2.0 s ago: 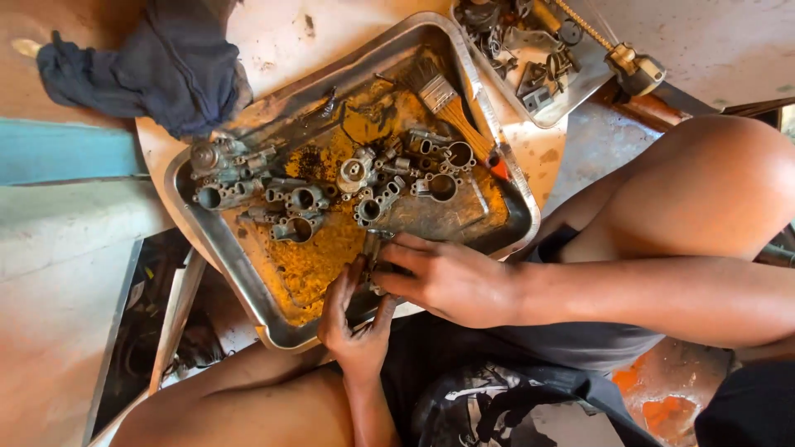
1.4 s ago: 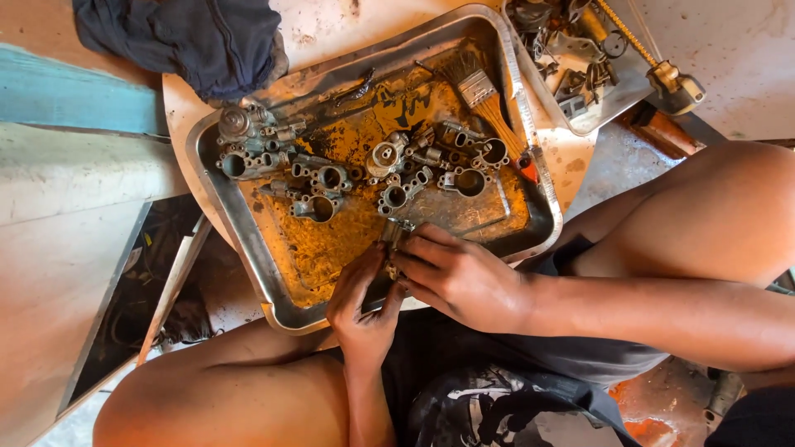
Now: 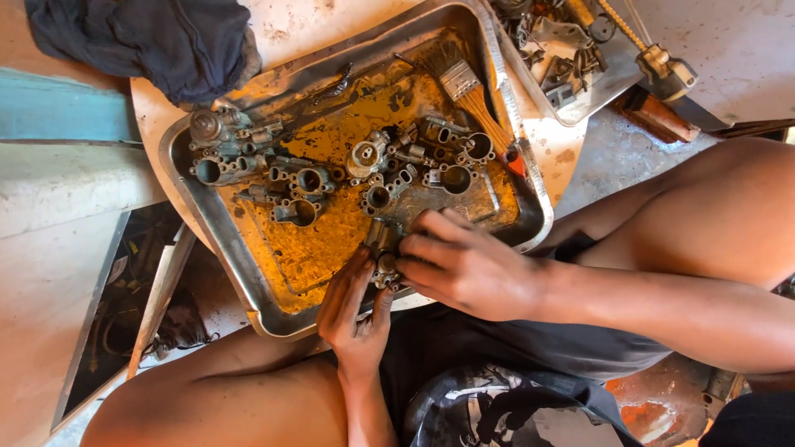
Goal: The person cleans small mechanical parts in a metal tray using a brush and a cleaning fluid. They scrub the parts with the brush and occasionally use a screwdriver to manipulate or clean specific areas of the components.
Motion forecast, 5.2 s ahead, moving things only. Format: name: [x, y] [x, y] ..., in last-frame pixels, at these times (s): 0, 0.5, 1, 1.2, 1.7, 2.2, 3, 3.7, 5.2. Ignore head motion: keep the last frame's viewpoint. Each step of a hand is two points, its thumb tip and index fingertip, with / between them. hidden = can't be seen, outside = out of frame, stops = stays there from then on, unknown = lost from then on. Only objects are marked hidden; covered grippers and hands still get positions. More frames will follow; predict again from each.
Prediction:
right hand: [402, 284]/[408, 270] [396, 288]/[401, 279] [400, 286]/[410, 285] [405, 290]/[407, 273] [400, 295]/[407, 276] [394, 284]/[405, 277] [412, 262]/[412, 262] [411, 278]/[405, 282] [402, 278]/[403, 279]

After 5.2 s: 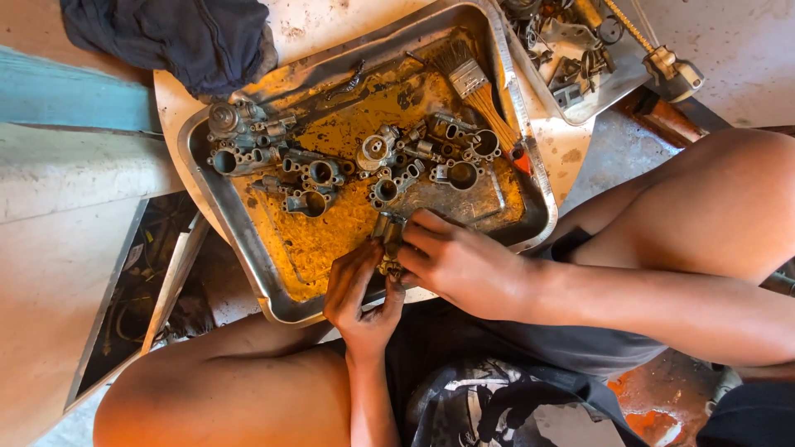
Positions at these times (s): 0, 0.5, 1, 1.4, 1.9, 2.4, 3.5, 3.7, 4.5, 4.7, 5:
small metal carburetor body: [390, 243] [387, 241] [408, 246] [409, 248] [413, 246] [411, 246] [400, 247] [401, 247] [398, 262] stops
black and cream screwdriver handle: [674, 75] [674, 75] [674, 75] [674, 75] [679, 64] [793, 245] [550, 295] [570, 257] [583, 202] [549, 239] [524, 286]
twisted metal screwdriver shaft: [627, 25] [627, 25] [627, 25] [627, 25] outside [654, 218] [435, 291] [441, 282] [410, 267] [461, 284] [441, 278]
left hand: [389, 268]/[380, 247] [392, 266]/[381, 248] [387, 272]/[385, 249] [386, 270]/[385, 249] [389, 269]/[383, 250] [388, 265]/[382, 245] [387, 268]/[384, 248] [388, 268]/[383, 247] [368, 334]/[331, 308] [435, 252]/[416, 222] [407, 248]/[407, 245]
right hand: [409, 270]/[410, 271] [409, 269]/[406, 267] [523, 164]/[531, 154] [653, 58]/[668, 16] [650, 89]/[660, 46] [629, 252]/[653, 210] [497, 299]/[504, 262] [519, 271]/[522, 235] [529, 200]/[514, 197] [480, 205]/[492, 220] [464, 285]/[470, 256]

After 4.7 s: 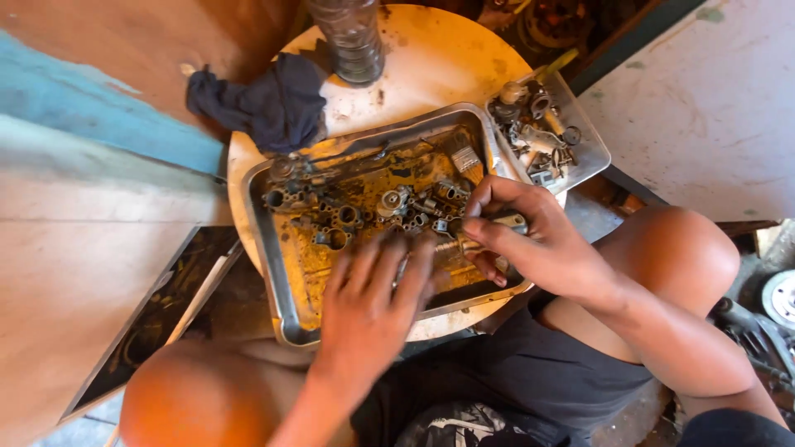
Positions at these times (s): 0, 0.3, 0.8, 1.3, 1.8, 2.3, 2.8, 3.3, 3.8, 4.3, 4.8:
black and cream screwdriver handle: [499, 226] [497, 258] [510, 193] [546, 186] [446, 265] [406, 275] [424, 257] [481, 211] [534, 243] [482, 267] [478, 275]
twisted metal screwdriver shaft: [447, 246] [438, 264] [386, 231] [429, 231] [309, 250] [346, 261] [329, 233] [366, 206] [453, 254] [419, 266] [412, 270]
left hand: [434, 266]/[422, 239] [413, 267]/[413, 263] [373, 263]/[381, 258] [416, 223]/[420, 219] [209, 239]/[267, 263] [251, 247]/[312, 261] [206, 225]/[275, 227] [213, 236]/[270, 190] [400, 302]/[404, 274] [392, 301]/[395, 285] [386, 307]/[394, 284]
right hand: [466, 224]/[475, 237] [453, 280]/[458, 258] [480, 223]/[466, 186] [496, 215]/[486, 179] [423, 287]/[420, 256] [396, 291]/[409, 281] [411, 277]/[419, 259] [464, 240]/[481, 205] [519, 288]/[528, 253] [473, 307]/[478, 275] [484, 312]/[484, 283]

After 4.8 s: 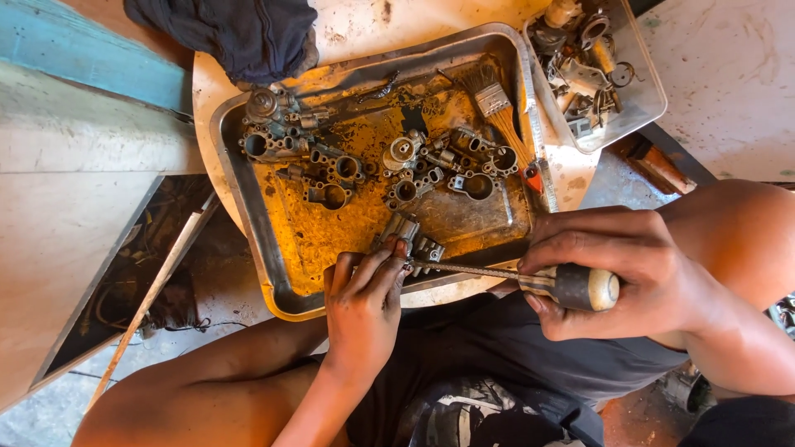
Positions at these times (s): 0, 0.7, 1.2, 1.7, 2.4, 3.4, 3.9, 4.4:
black and cream screwdriver handle: [574, 287] [570, 298] [576, 305] [574, 309] [523, 300] [543, 312] [534, 313] [531, 310]
left hand: [393, 276]/[403, 253] [390, 273]/[403, 243] [388, 274]/[404, 243] [391, 273]/[404, 241] [383, 278]/[402, 240] [408, 267]/[405, 238] stops
right hand: [526, 300]/[530, 266] [521, 310]/[522, 278] [530, 322]/[522, 287] [527, 325]/[518, 290] [568, 292]/[486, 305] [516, 340]/[549, 296] [498, 343]/[542, 292] [513, 344]/[524, 293]

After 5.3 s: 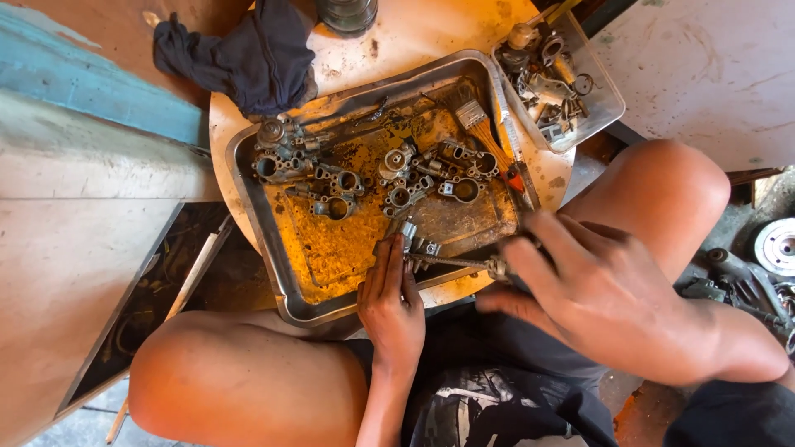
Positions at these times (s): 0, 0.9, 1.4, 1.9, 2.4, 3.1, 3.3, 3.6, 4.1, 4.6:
black and cream screwdriver handle: [512, 271] [537, 279] [513, 277] [504, 262] [498, 259] [491, 230] [502, 234] [501, 230] [501, 220] [506, 229]
twisted metal screwdriver shaft: [448, 261] [462, 263] [448, 261] [443, 254] [439, 258] [438, 246] [442, 246] stops
right hand: [486, 297]/[530, 267] [547, 310]/[515, 278] [522, 309]/[496, 290] [507, 290]/[483, 256] [502, 286]/[485, 253] [484, 269]/[478, 252] [491, 277]/[489, 258] [490, 271]/[489, 253] [490, 262]/[486, 245] [496, 268]/[491, 250]

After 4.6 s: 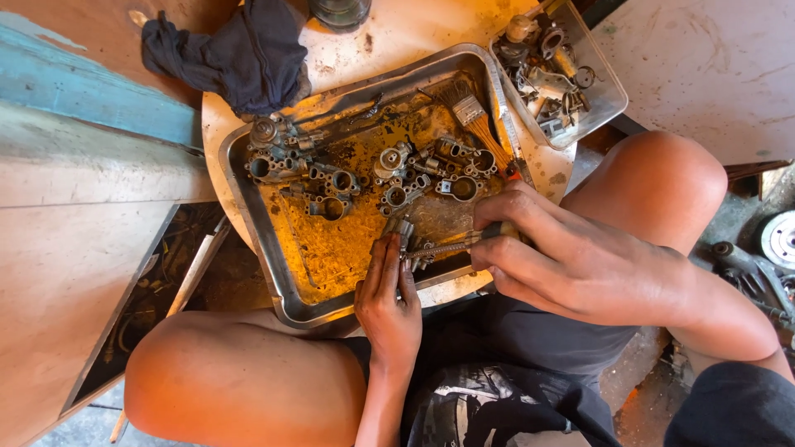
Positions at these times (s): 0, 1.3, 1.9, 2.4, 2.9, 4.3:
black and cream screwdriver handle: [499, 233] [481, 237] [507, 272] [499, 265] [496, 287] [491, 274]
twisted metal screwdriver shaft: [437, 250] [432, 251] [441, 262] [438, 262] [441, 271] [436, 266]
right hand: [490, 273]/[485, 255] [473, 256]/[473, 257] [525, 282]/[494, 287] [528, 272]/[489, 283] [519, 281]/[495, 289] [562, 280]/[508, 305]

